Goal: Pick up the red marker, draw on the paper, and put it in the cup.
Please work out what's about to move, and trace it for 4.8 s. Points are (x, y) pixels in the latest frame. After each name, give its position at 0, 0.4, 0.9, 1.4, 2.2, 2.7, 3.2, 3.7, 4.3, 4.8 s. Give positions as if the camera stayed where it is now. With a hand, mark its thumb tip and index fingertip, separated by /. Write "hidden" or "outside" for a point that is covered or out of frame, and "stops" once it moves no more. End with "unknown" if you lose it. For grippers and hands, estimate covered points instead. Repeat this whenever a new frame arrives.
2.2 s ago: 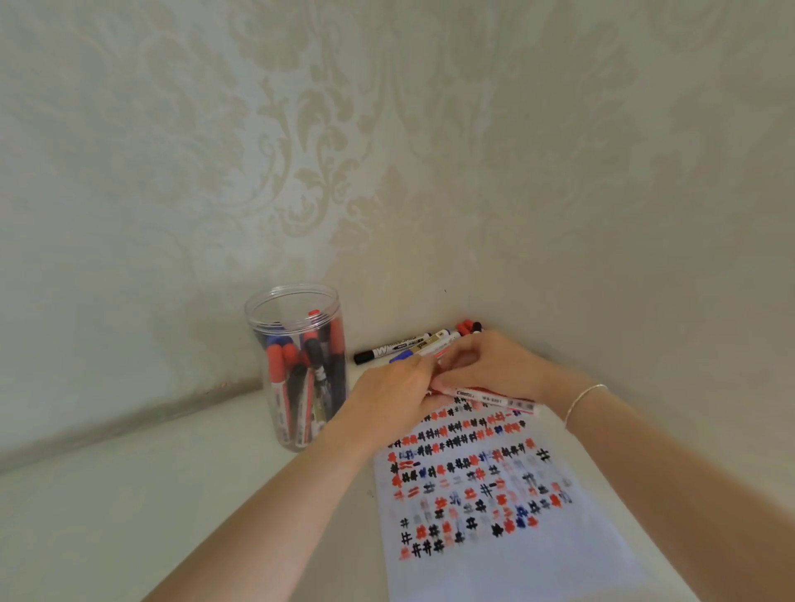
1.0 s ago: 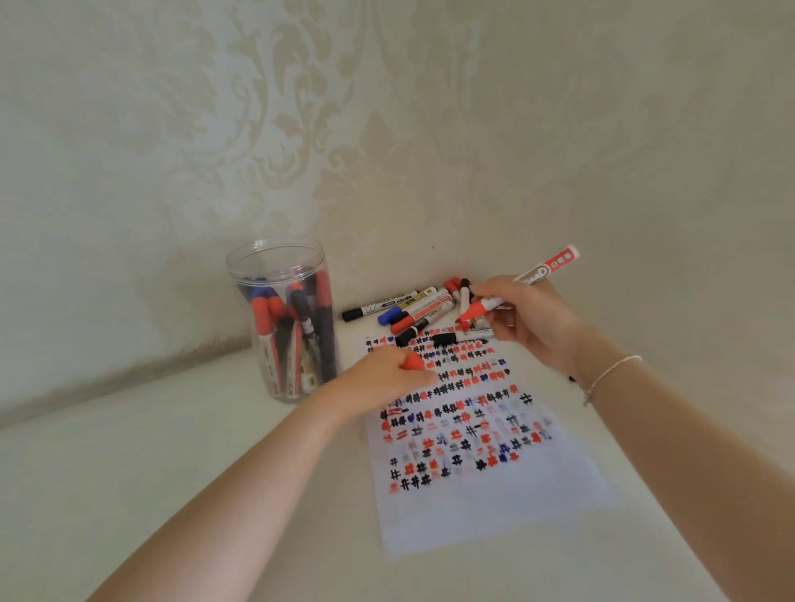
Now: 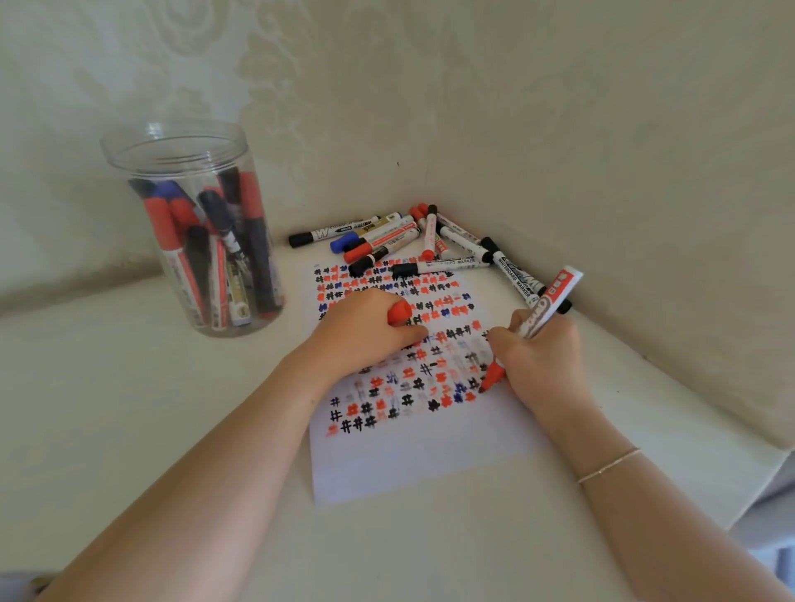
red-capped white marker: (532, 328) (533, 329) (527, 331) (529, 329) (518, 298) (481, 292) (411, 283) (414, 275) (207, 132) (194, 143)
black-capped white marker: (383, 253) (383, 253) (383, 253) (383, 253) (383, 253) (383, 253) (383, 253) (383, 253) (373, 252) (365, 251)
left hand: (431, 328)/(395, 333) (431, 329)/(395, 335) (430, 328)/(394, 336) (430, 329)/(395, 336) (446, 328)/(430, 338) (429, 273)/(437, 319) (369, 258)/(376, 284) (349, 219)/(356, 234) (356, 269)/(355, 256) (349, 247)/(349, 242)
right hand: (496, 336)/(507, 346) (499, 338)/(513, 350) (493, 338)/(511, 353) (496, 334)/(513, 349) (481, 269)/(496, 293) (472, 259)/(449, 286) (388, 256)/(370, 279) (401, 278)/(386, 269) (176, 116)/outside (158, 93)/(155, 73)

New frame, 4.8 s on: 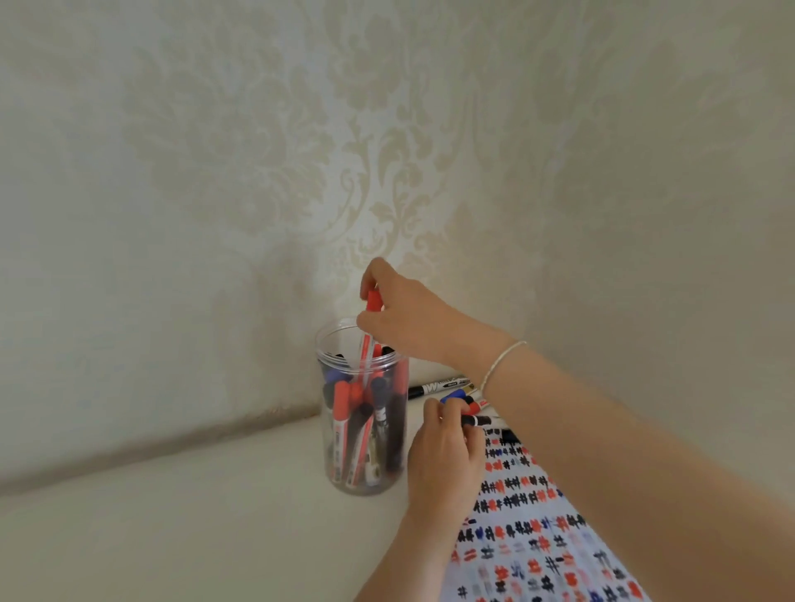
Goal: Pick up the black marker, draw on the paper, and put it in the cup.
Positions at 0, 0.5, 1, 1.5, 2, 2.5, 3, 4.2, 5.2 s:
red-capped white marker: (369, 338) (368, 350) (350, 431) stops
black-capped white marker: (484, 421) (477, 414) (476, 413) (529, 407) (596, 392) (673, 520) (678, 525) (679, 522) (642, 476)
left hand: (473, 420)/(471, 413) (476, 401)/(468, 405) (467, 400)/(464, 401) (467, 410)/(499, 406) (465, 413)/(474, 448) (499, 432)/(487, 477) (502, 438)/(484, 478) (506, 443)/(486, 488) (572, 500)/(575, 479)
right hand: (362, 314)/(361, 300) (364, 326)/(367, 319) (469, 294)/(451, 284) (474, 401)/(473, 412) (527, 395)/(541, 417) (598, 523)/(627, 546) (621, 536)/(664, 561) (622, 532)/(668, 560) (592, 455)/(594, 467)

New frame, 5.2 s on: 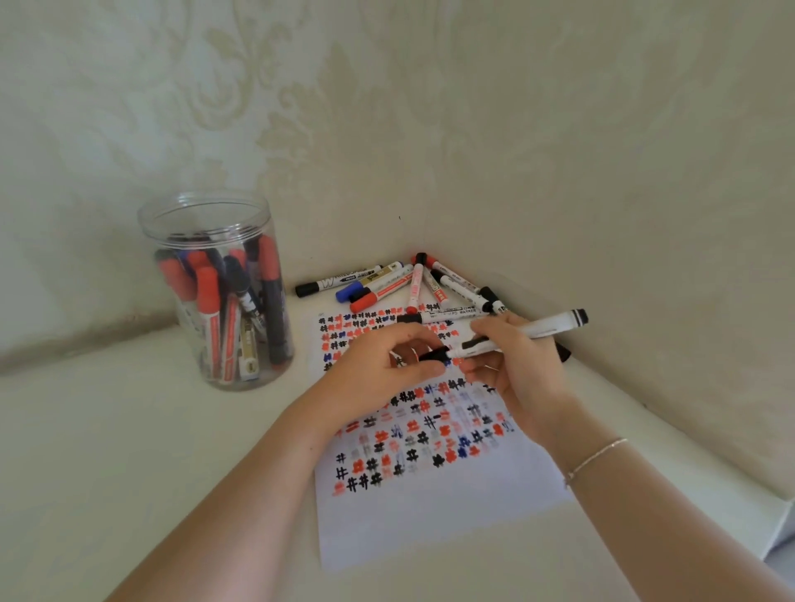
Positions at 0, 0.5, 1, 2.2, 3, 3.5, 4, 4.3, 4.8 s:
black-capped white marker: (512, 335) (433, 319) (406, 301) (178, 141) hidden hidden hidden hidden hidden
black-capped white marker: (445, 315) (445, 315) (445, 315) (405, 315) (403, 326) (447, 321) (456, 314) (464, 310) (508, 293)
left hand: (448, 364)/(452, 344) (406, 309)/(401, 323) (394, 290)/(389, 293) (153, 60)/(134, 91) (258, 142)/(248, 176) (409, 303)/(412, 346) (402, 313)/(411, 354) (415, 299)/(425, 352) (359, 304)/(346, 332)
right hand: (469, 322)/(469, 332) (462, 295)/(445, 318) (449, 273)/(447, 289) (410, 322)/(403, 300) (412, 341)/(394, 318) (400, 314)/(404, 328) (391, 308)/(400, 334) (400, 299)/(415, 331) (443, 290)/(470, 317)

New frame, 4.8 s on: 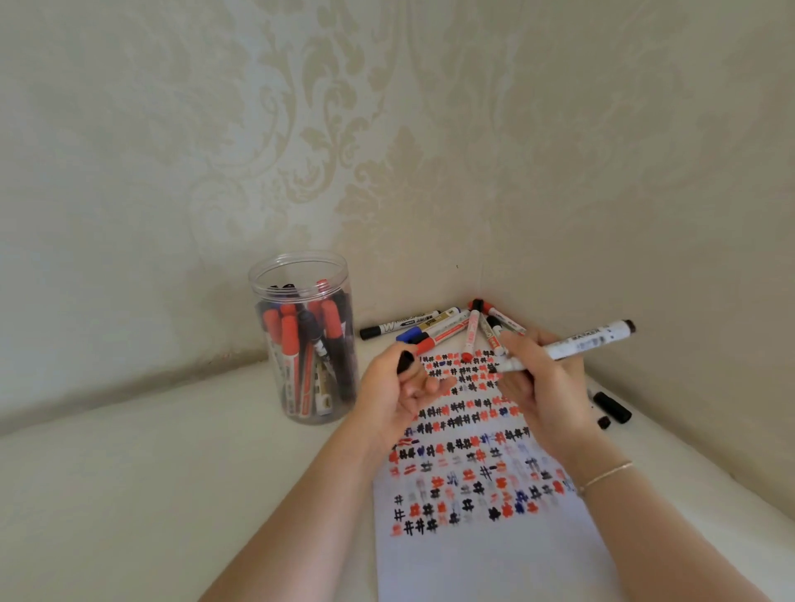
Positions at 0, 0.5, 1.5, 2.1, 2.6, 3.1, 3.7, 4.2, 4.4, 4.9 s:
black-capped white marker: (565, 348) (588, 366) (617, 431) (615, 434) (614, 433) (646, 424) (593, 419) (537, 401) (514, 415) (480, 390)
left hand: (418, 351)/(407, 379) (466, 355)/(447, 407) (497, 399)/(466, 435) (499, 397)/(460, 435) (503, 400)/(462, 432) (502, 376)/(496, 387) (509, 381)/(512, 426) (502, 373)/(512, 405) (497, 378)/(500, 412) (457, 348)/(458, 385)
right hand: (499, 342)/(527, 370) (507, 372)/(541, 389) (575, 444)/(593, 448) (568, 444)/(592, 452) (569, 442)/(591, 447) (560, 393)/(583, 418) (554, 396)/(564, 412) (574, 378)/(544, 391) (530, 387)/(531, 416) (486, 358)/(481, 381)

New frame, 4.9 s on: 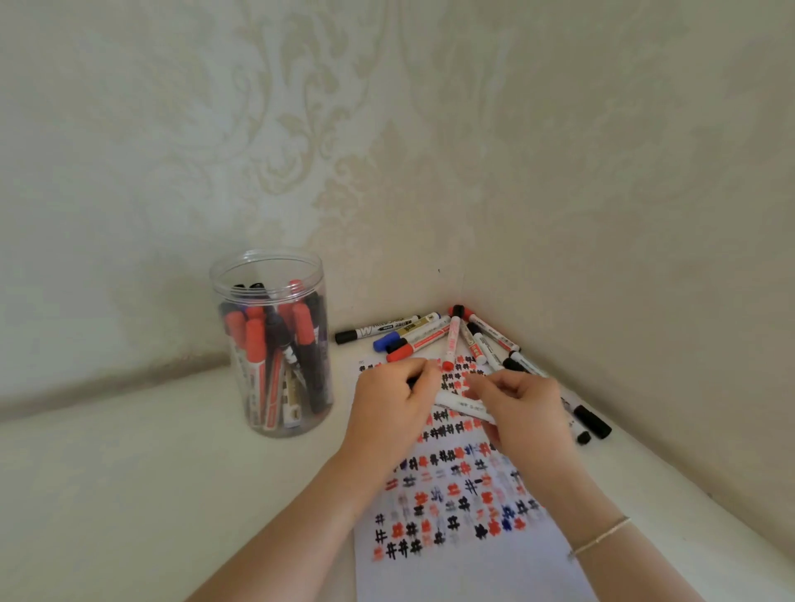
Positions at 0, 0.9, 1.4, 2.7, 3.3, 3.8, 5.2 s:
black-capped white marker: (460, 403) (476, 374) (250, 190) hidden hidden hidden hidden
black whiteboard marker with bold label: (544, 402) (544, 402) (534, 388) (501, 374) (501, 379) (555, 395) (615, 447)
left hand: (438, 358)/(437, 398) (476, 360)/(460, 315) (225, 169)/(189, 93) (276, 287)/(272, 299) (460, 395)/(445, 405) (516, 405)/(506, 452) (544, 478)/(492, 457)
right hand: (467, 370)/(462, 394) (498, 368)/(480, 390) (526, 393)/(528, 377) (490, 386)/(493, 351) (497, 373)/(500, 359) (485, 384)/(490, 398) (566, 460)/(582, 471)

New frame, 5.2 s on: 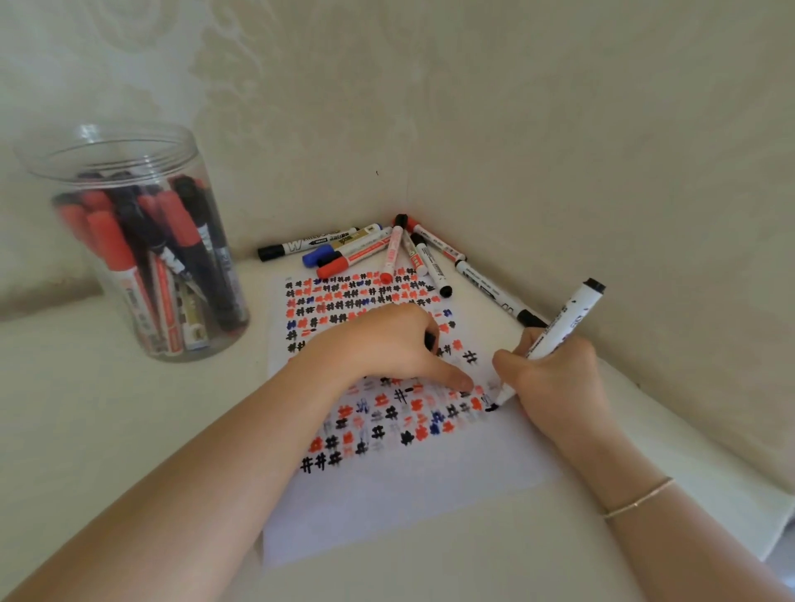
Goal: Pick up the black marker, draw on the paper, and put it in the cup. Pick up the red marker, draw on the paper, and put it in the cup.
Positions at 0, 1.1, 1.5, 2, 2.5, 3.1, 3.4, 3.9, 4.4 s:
black whiteboard marker with bold label: (549, 343) (582, 330) (524, 332) (506, 319) (428, 278) outside (66, 25) (155, 133) hidden
red marker with black end: (393, 248) (393, 248) (393, 248) (393, 248) (393, 248) (393, 248) (393, 239) (351, 158) (307, 152)
left hand: (479, 382)/(427, 365) (468, 364)/(435, 360) (443, 349)/(446, 350) (461, 320)/(455, 335) (406, 233)/(396, 283) outside outside (140, 83)/(142, 51) (168, 148)/(171, 170)
right hand: (502, 363)/(517, 372) (496, 313)/(520, 332) (479, 315)/(490, 326) (500, 286)/(465, 309) (413, 245)/(407, 272) (392, 231)/(392, 228) (375, 272)/(383, 249) (348, 157)/(348, 148) (313, 128)/(312, 146)

